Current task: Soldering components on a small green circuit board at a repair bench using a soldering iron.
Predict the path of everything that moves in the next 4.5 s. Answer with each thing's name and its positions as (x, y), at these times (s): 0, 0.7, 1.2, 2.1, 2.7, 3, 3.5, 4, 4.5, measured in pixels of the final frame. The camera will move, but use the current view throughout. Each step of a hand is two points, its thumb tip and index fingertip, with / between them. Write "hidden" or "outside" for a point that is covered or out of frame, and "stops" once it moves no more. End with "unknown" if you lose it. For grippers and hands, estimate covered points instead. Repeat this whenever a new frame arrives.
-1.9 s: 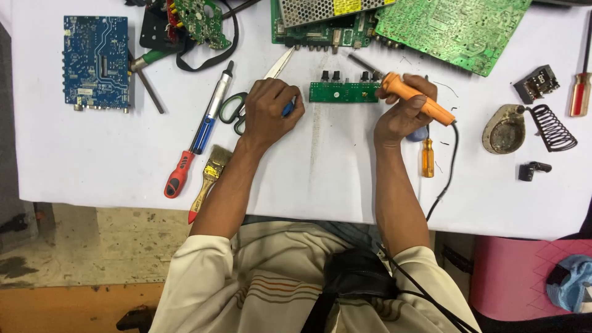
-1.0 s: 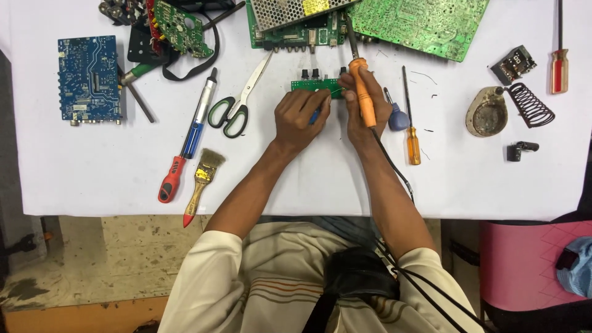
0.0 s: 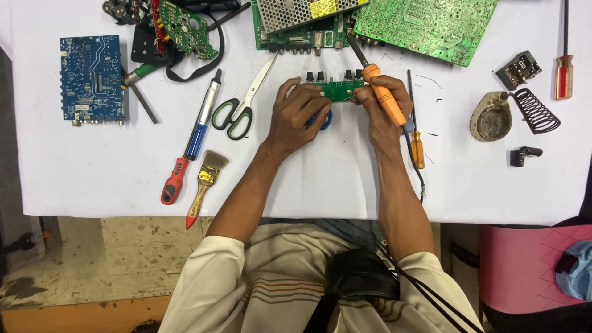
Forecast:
orange soldering iron: (380, 87) (371, 89) (365, 92) (365, 92) (398, 81) (397, 93) (399, 115) (396, 117) (393, 116)
left hand: (329, 103)/(329, 103) (338, 123)/(333, 98) (315, 108)/(329, 99) (329, 103)/(332, 100) (326, 94)/(323, 97) stops
right hand: (359, 91)/(371, 82) (345, 92)/(360, 79) (342, 94)/(351, 85) (343, 95)/(353, 84) (393, 82)/(398, 62) (396, 97)/(396, 80) (403, 115)/(396, 107) (399, 114)/(393, 110) (398, 113)/(391, 110)

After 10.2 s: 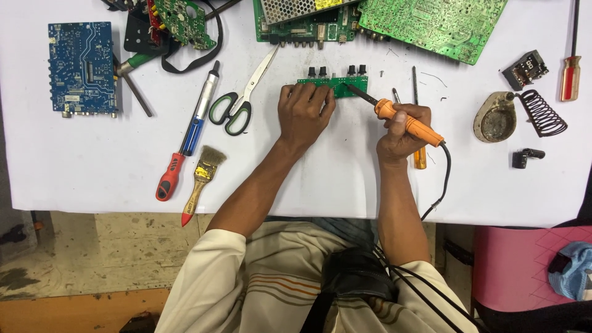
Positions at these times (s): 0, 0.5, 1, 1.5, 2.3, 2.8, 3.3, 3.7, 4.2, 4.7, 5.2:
orange soldering iron: (396, 116) (396, 116) (396, 116) (395, 115) (395, 116) (395, 115) (400, 116) (399, 116) (396, 116) (395, 115) (429, 77)
right hand: (402, 112)/(395, 108) (402, 113)/(394, 109) (403, 112)/(395, 109) (402, 111)/(395, 107) (401, 112)/(394, 108) (400, 112)/(393, 108) (406, 112)/(399, 108) (405, 113)/(398, 108) (402, 113)/(396, 109) (401, 111)/(394, 107) (437, 66)/(430, 74)

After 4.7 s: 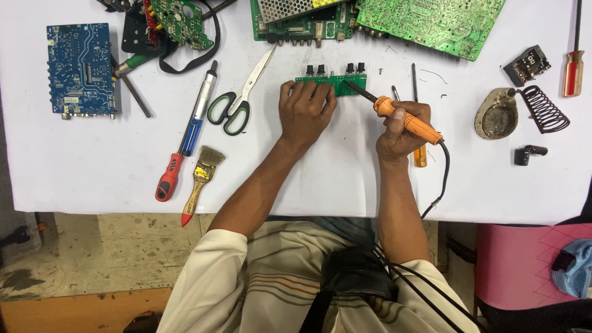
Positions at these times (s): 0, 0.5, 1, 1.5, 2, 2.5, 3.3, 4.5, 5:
orange soldering iron: (395, 113) (428, 75) (417, 92) (414, 95) (411, 95) (410, 95) (409, 96) stops
right hand: (400, 109)/(394, 105) (437, 63)/(429, 71) (421, 82)/(409, 83) (420, 84)/(406, 88) (417, 84)/(405, 89) (417, 84)/(405, 89) (415, 87)/(404, 89) (413, 89)/(402, 91) (409, 89)/(398, 91)

